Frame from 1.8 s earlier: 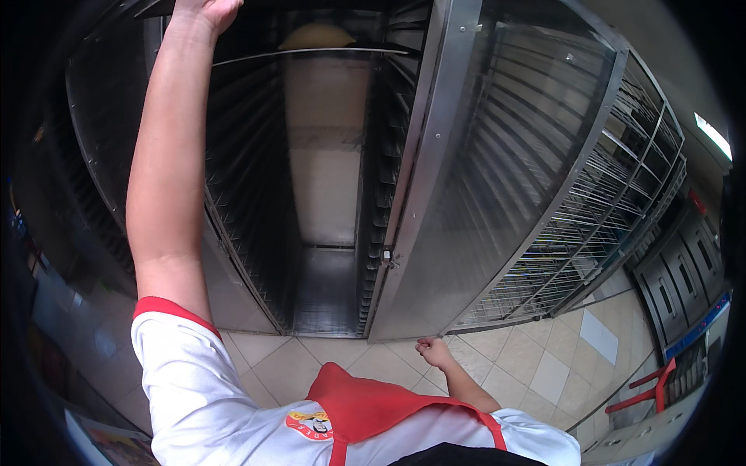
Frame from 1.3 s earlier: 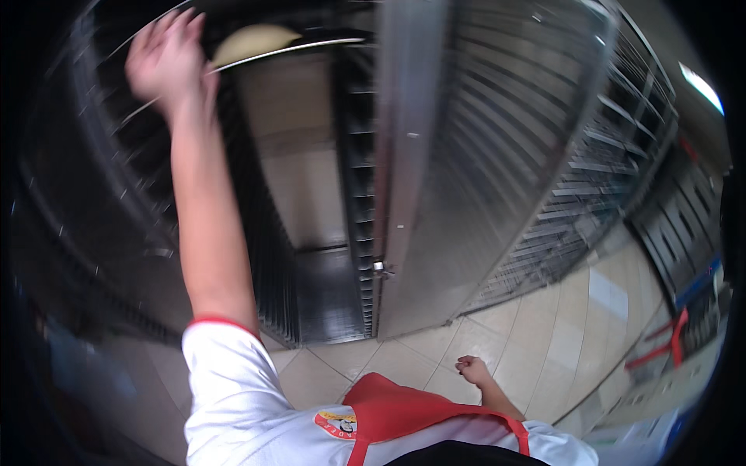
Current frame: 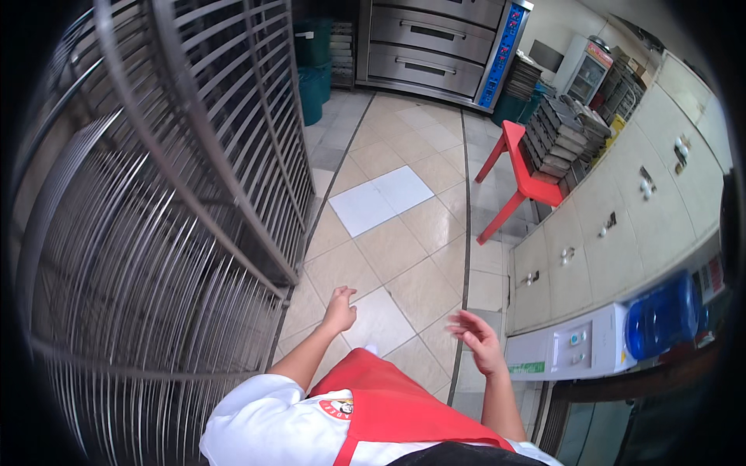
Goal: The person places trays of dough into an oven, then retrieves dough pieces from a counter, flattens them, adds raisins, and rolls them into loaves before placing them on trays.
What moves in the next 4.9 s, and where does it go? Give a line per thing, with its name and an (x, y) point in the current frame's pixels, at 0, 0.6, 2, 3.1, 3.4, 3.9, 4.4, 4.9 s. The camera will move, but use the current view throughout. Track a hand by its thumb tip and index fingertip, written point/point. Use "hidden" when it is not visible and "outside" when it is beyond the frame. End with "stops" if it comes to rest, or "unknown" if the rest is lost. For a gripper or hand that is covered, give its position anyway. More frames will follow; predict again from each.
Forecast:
oval dough loaf: hidden hidden (608, 115) (641, 175) (642, 183) (639, 189) (661, 188) (655, 201)
left hand: (360, 307)/(359, 291) (361, 215)/(350, 220) (483, 108)/(479, 110) (617, 167)/(616, 171) (632, 186)/(630, 190) (640, 185)/(640, 189) stops
right hand: (469, 337)/(463, 319) (470, 252)/(471, 258) (543, 96)/(544, 99) (633, 184)/(638, 192) (630, 190)/(638, 196) (635, 192)/(634, 197) (656, 184)/(664, 195) (649, 202)/(658, 207)

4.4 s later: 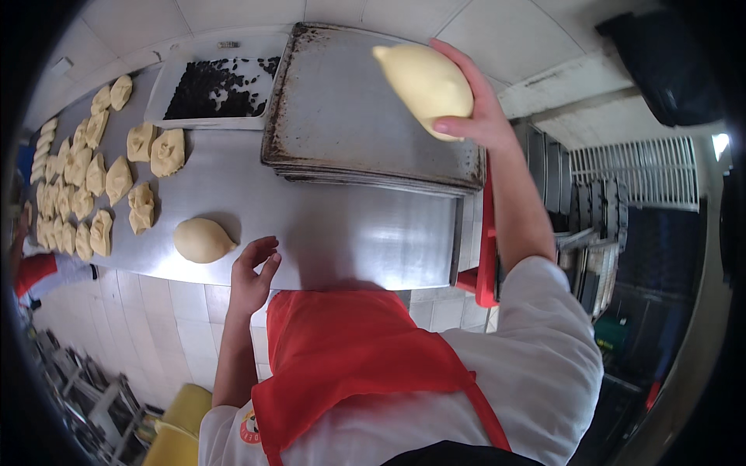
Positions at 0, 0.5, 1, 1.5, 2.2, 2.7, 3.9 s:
oval dough loaf: (427, 87) (385, 98) (393, 95) (392, 72) (546, 354) (544, 393) (520, 393)
oval dough loaf: (203, 240) (203, 240) (208, 241) (208, 220) (337, 37) (387, 70) (352, 45)
metal baking tray: (373, 105) (373, 105) (373, 105) (381, 88) (518, 318) (531, 352) (503, 367)
metal baking tray: hidden hidden hidden (389, 105) (389, 105) (389, 105) (361, 73)
left hand: (278, 257)/(274, 242) (284, 252)/(275, 235) (203, 281)/(217, 239) (206, 236)/(214, 200) (342, 52)/(364, 9) (383, 87)/(407, 41) (340, 82)/(348, 87)
right hand: (432, 128)/(427, 50) (393, 121)/(387, 69) (392, 185)/(386, 178) (415, 140)/(404, 138) (489, 405)/(498, 382) (486, 428)/(495, 413) (464, 421)/(479, 410)

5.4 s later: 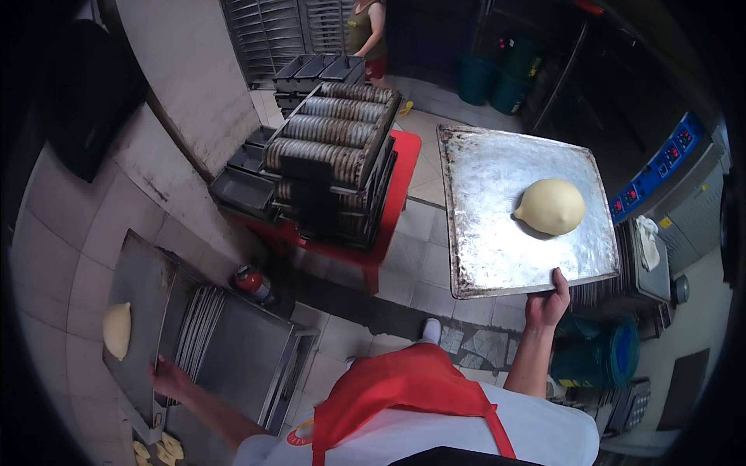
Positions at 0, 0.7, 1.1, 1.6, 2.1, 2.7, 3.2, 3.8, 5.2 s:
oval dough loaf: (550, 206) (496, 129) (461, 90) (399, 66) (354, 52) (307, 45) (272, 39) (242, 25) (248, 9)
oval dough loaf: (117, 330) (252, 111) (300, 52) (317, 43) (307, 35) (281, 29) (247, 31) (211, 34) (244, 19)
metal baking tray: (525, 210) (485, 130) (451, 92) (397, 70) (355, 57) (310, 48) (275, 42) (243, 26) (247, 11)
metal baking tray: (138, 326) (296, 108) (326, 53) (327, 48) (314, 40) (285, 33) (250, 34) (219, 34) (246, 22)
left hand: (150, 363)/(148, 353) (266, 151)/(259, 140) (311, 79)/(309, 74) (331, 67)/(330, 63) (318, 50)/(317, 48) (287, 36)/(285, 35) (253, 36)/(251, 35) (213, 43)/(211, 42) (240, 28)/(241, 26)
right hand: (557, 271)/(555, 253) (508, 170)/(506, 158) (472, 122)/(472, 114) (420, 87)/(415, 87) (369, 60)/(364, 61) (320, 49)/(317, 50) (284, 43)/(281, 45) (249, 33)/(248, 33) (265, 58)/(268, 60)

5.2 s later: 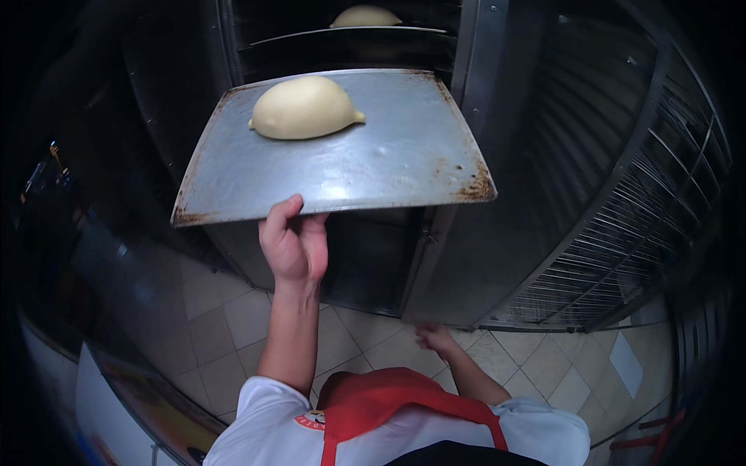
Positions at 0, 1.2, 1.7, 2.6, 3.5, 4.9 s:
left hand: (286, 202)/(280, 172) (500, 291)/(508, 279) (508, 350)/(502, 348) (641, 350)/(639, 349) (693, 363)/(692, 364) unknown
right hand: (415, 331)/(414, 327) (445, 442)/(443, 447) outside (617, 430)/(610, 435) (684, 390)/(681, 393) unknown

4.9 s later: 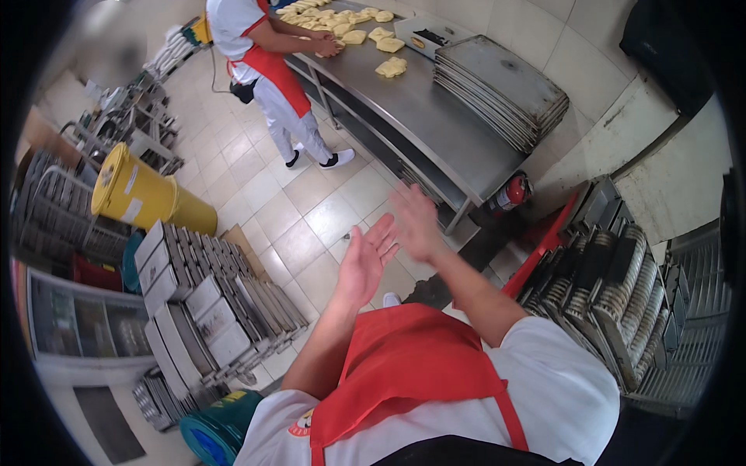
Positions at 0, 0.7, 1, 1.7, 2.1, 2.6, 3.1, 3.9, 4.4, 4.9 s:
piece of dough: (392, 68) (387, 55) (393, 34) (373, 31) (367, 44) (369, 46) (363, 70) (390, 80) (394, 81) (397, 84)
left hand: (355, 227)/(387, 216) (403, 76)/(407, 63) (396, 40)/(400, 38) (372, 25)/(381, 38) (376, 41)/(377, 50) (372, 41)/(377, 50) (381, 55)/(381, 68) (387, 78)/(395, 77) (388, 74)/(391, 74) (381, 77)/(384, 76)
right hand: (393, 228)/(397, 197) (431, 147)/(445, 135) (406, 100)/(412, 99) (389, 33)/(392, 40) (389, 45)/(387, 57) (391, 41)/(386, 53) (378, 50)/(384, 63) (390, 82)/(400, 83) (404, 80)/(411, 78) (405, 87)/(410, 86)

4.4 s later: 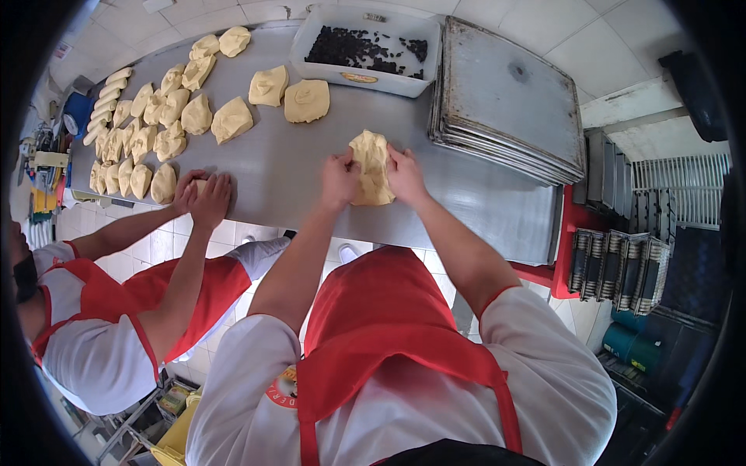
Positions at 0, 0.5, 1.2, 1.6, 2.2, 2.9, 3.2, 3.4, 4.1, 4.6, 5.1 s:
piece of dough: (371, 169) (374, 167) (370, 166) (371, 168) (366, 172) (371, 170) (369, 184) (380, 192) (376, 186) (371, 172) (371, 168)
handful of raisins: hidden hidden hidden hidden hidden hidden hidden hidden (381, 57) (375, 147) (373, 162)
left hand: (355, 163)/(353, 155) (351, 177)/(346, 164) (364, 197)/(360, 172) (351, 178)/(350, 163) (356, 166)/(358, 148) (363, 155)/(367, 141) (385, 156)/(375, 127) (401, 165)/(384, 128) (399, 170)/(383, 133) (345, 164)/(339, 145) (350, 167)/(350, 156)
right hand: (387, 161)/(387, 145) (394, 170)/(391, 156) (388, 197)/(386, 181) (385, 174)/(386, 163) (379, 163)/(375, 141) (371, 207)/(364, 177) (381, 192)/(381, 194) (411, 122)/(406, 117) (376, 61)/(377, 56) (372, 146)/(378, 142) (379, 172)/(380, 167)

